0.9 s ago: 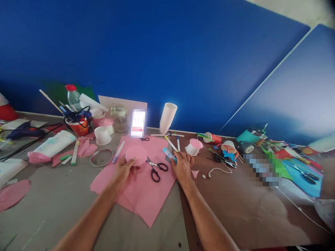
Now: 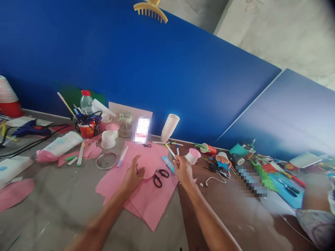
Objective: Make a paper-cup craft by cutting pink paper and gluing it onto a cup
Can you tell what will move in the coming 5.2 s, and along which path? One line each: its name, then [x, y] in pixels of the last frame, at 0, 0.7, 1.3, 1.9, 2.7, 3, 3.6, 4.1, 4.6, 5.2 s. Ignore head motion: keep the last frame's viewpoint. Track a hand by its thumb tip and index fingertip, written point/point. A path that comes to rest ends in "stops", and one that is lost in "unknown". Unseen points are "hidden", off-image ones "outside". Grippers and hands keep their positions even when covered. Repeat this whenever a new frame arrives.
pink paper circle: [147, 167] [153, 166] [159, 164] [157, 165] [163, 164] [160, 166] [162, 174] [161, 172] stops
left hand: [144, 169]/[141, 156] [148, 169]/[144, 157] [154, 171]/[151, 170] [155, 172]/[149, 177] [154, 170]/[151, 173] [154, 171]/[150, 176] [145, 173]/[152, 170] [146, 166]/[148, 165] [153, 170]/[151, 170] [152, 171]/[150, 174]
right hand: [175, 161]/[173, 158] [157, 170]/[157, 169] [158, 168]/[157, 169] [155, 172]/[155, 168] [157, 170]/[158, 167] [156, 172]/[156, 167] [161, 167]/[155, 168] [157, 173]/[156, 165] [158, 174]/[155, 164] [157, 171]/[156, 174]

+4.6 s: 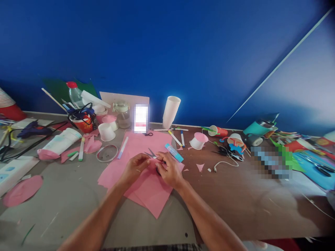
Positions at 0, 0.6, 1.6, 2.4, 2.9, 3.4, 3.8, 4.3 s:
pink paper circle: [151, 166] [151, 166] [148, 157] [153, 157] [160, 152] [149, 156] [145, 159] [145, 159]
blue and white glue stick: [173, 152] [173, 152] [173, 152] [173, 152] [173, 152] [171, 150] [161, 148] [142, 156]
blue glue stick cap: [180, 158] [180, 158] [180, 158] [180, 158] [180, 158] [174, 157] [169, 157] [152, 161]
left hand: [152, 160]/[151, 160] [151, 161]/[150, 164] [144, 154]/[141, 157] [144, 154]/[143, 156] [146, 160]/[147, 153] [145, 160]/[141, 150] [144, 155]/[140, 148] [138, 151]/[140, 150]
right hand: [158, 163]/[154, 154] [157, 161]/[156, 164] [153, 161]/[155, 163] [159, 158]/[162, 162] [162, 153]/[161, 155] [174, 155]/[175, 152] [162, 154]/[160, 149] [151, 163]/[151, 167]

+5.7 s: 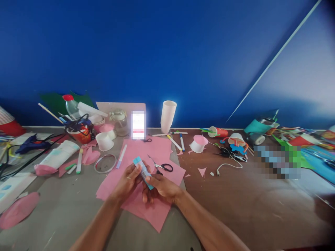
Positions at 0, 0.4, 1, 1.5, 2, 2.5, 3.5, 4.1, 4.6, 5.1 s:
blue and white glue stick: [142, 172] [111, 156] [133, 162] [144, 179] [149, 190] [150, 187] [152, 184] [139, 166] [139, 168] [134, 165]
blue glue stick cap: [149, 183] [162, 169] [174, 156] stops
black-handled scissors: [160, 167] [160, 167] [160, 167] [160, 167] [160, 167] [160, 167] [160, 167] [157, 172] [167, 161] [157, 156]
left hand: [142, 165]/[146, 166] [114, 153]/[118, 154] [130, 156]/[137, 157] [144, 173]/[153, 176] [152, 185]/[157, 187] [153, 182]/[157, 186] [155, 182]/[157, 186] [141, 160]/[143, 165] [144, 161]/[146, 168] [138, 158]/[139, 165]

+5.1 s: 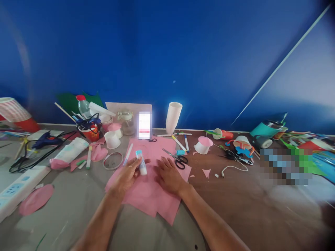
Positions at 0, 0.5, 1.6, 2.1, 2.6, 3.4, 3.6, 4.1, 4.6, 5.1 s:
pink paper circle: [152, 167] [152, 167] [152, 167] [152, 167] [152, 167] [156, 158] [159, 164] [159, 183] stops
blue and white glue stick: [141, 162] [143, 163] [174, 159] [168, 160] [177, 160] [175, 172] [170, 172] [172, 179] [178, 163] [175, 166]
left hand: [145, 156]/[145, 163] [145, 157]/[147, 162] [155, 165]/[155, 161] [155, 179]/[160, 173] [159, 188]/[160, 174] [150, 159]/[150, 162] [155, 162]/[157, 166] [159, 173]/[159, 168] [157, 174]/[159, 175] [148, 180]/[163, 179]
right hand: [156, 177]/[153, 167] [163, 173]/[158, 167] [174, 153]/[172, 157] [167, 158]/[167, 159] [177, 159]/[177, 158] [178, 170]/[171, 170] [169, 169]/[167, 170] [168, 179]/[170, 180] [179, 160]/[177, 161] [174, 164]/[174, 167]

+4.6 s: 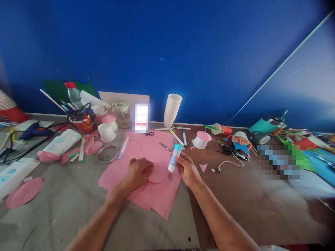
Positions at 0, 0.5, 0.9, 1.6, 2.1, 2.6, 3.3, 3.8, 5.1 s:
blue and white glue stick: [175, 158] [171, 161] [171, 162] [165, 165] [159, 170] [160, 170] [168, 165] [161, 174] [164, 172]
left hand: [152, 168]/[155, 170] [144, 174]/[159, 173] [150, 173]/[156, 172] stops
right hand: [176, 155]/[173, 155] [170, 159]/[171, 161] [170, 160]/[170, 162] [162, 165]/[163, 170] [157, 173]/[157, 168] [158, 173]/[157, 169] [164, 168]/[163, 168] [158, 177]/[159, 178] [161, 173]/[161, 174]

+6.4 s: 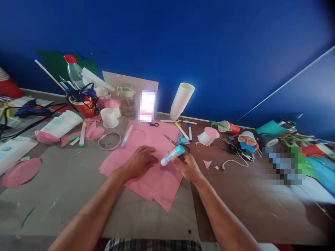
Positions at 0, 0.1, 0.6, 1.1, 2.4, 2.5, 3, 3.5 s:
blue and white glue stick: [172, 155] [167, 159] [168, 158] [170, 156] [169, 157] [166, 161] [168, 158] [175, 156]
right hand: [171, 157]/[169, 158] [165, 159]/[165, 163] [165, 159]/[166, 162] [170, 157]/[167, 157] [167, 159]/[165, 158] [163, 162]/[163, 162] [165, 160]/[164, 159] [175, 157]/[170, 155]

